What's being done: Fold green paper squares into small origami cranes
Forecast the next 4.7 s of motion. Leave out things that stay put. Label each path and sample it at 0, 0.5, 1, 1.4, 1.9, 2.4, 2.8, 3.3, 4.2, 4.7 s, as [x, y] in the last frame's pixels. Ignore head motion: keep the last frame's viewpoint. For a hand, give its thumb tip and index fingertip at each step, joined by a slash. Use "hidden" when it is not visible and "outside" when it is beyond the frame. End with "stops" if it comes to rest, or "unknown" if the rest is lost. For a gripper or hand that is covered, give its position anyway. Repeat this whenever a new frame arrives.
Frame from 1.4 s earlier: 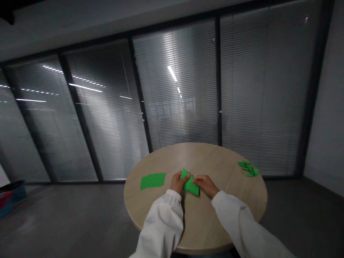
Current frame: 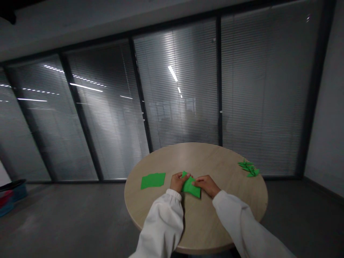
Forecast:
green origami paper: [191, 186] [190, 187] [191, 188] [191, 191] [190, 185] [190, 184] [194, 186] [188, 175] [194, 173] [195, 173]
left hand: [191, 174]/[191, 177] [186, 171]/[188, 177] [191, 176]/[189, 181] [194, 179]/[188, 183] [189, 173]/[184, 180] [188, 173]/[185, 176] [195, 182]/[191, 183] [187, 174]/[186, 175] [193, 180]/[193, 178] [192, 179]/[194, 182]
right hand: [192, 183]/[195, 188] [192, 185]/[194, 190] [192, 185]/[194, 189] [192, 183]/[195, 189] [193, 181]/[194, 185] [196, 176]/[195, 179] [198, 175]/[196, 175] [194, 185]/[189, 181] [196, 176]/[198, 177] [197, 175]/[199, 176]

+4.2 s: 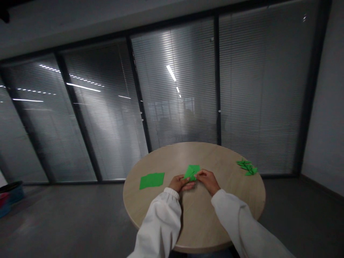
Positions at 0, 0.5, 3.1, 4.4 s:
left hand: [191, 179]/[192, 177] [191, 178]/[193, 181] [196, 184]/[194, 186] [196, 183]/[194, 184]
right hand: [195, 175]/[196, 176] [196, 175]/[198, 175] [196, 174]/[200, 168] [195, 174]/[196, 171]

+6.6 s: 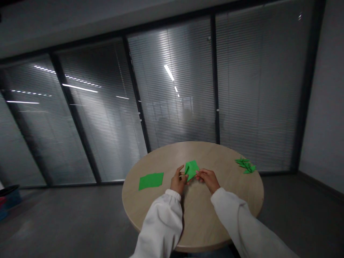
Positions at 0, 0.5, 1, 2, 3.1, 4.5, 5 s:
green origami paper: [191, 170] [192, 174] [189, 174] [192, 177] [195, 185] [192, 193] [193, 193]
left hand: [188, 176]/[184, 166] [188, 176]/[188, 176] [186, 172]/[185, 176] [185, 169]/[189, 175] [191, 176]/[191, 178] [192, 176]/[190, 178] [191, 174]/[188, 179]
right hand: [197, 171]/[196, 175] [194, 175]/[191, 173] [194, 180]/[195, 170] [196, 173]/[193, 170] [192, 177]/[193, 176] [190, 183]/[192, 186] [190, 186]/[193, 190]

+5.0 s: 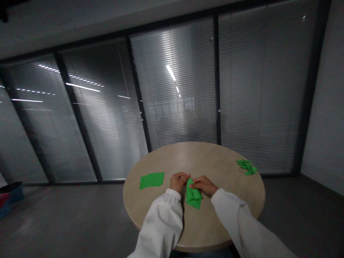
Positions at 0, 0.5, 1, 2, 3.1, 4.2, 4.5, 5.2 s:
green origami paper: [193, 193] [197, 178] [190, 183] [191, 185] [192, 190] [189, 184] stops
left hand: [191, 175]/[189, 180] [197, 182]/[192, 169] [188, 174]/[188, 176] [185, 170]/[188, 174] [194, 181]/[192, 183] [190, 177]/[188, 177] [191, 179]/[188, 178] unknown
right hand: [190, 187]/[193, 190] [199, 171]/[199, 173] [194, 176]/[194, 175] [195, 178]/[195, 178] [193, 179]/[194, 180] [195, 178]/[195, 178] [192, 180]/[192, 179] [194, 177]/[194, 178]

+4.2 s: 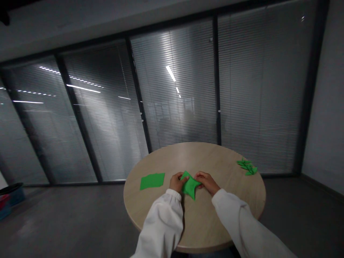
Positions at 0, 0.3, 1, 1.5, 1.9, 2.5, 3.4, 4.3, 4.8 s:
right hand: [195, 179]/[195, 179] [193, 181]/[193, 180] [194, 178]/[195, 179] [194, 178]/[195, 179] [193, 179]/[195, 180] [199, 172]/[200, 173] [193, 181]/[193, 180] stops

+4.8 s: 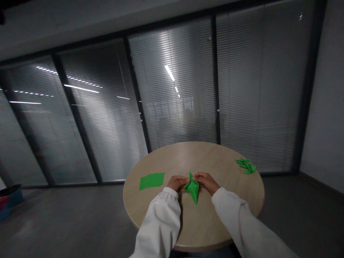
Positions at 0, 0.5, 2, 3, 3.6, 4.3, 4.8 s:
green origami paper: [192, 188] [193, 190] [187, 170] [189, 169] [189, 170] [189, 173] [190, 175]
left hand: [190, 180]/[189, 181] [191, 180]/[189, 182] [180, 170]/[183, 173] [185, 171]/[184, 165] [184, 171]/[184, 168] [187, 172]/[187, 170] [186, 171]/[187, 172]
right hand: [193, 178]/[193, 179] [192, 179]/[193, 180] [195, 173]/[199, 161] [196, 172]/[194, 170] [196, 171]/[195, 168] [196, 171]/[195, 170] [194, 173]/[194, 172]

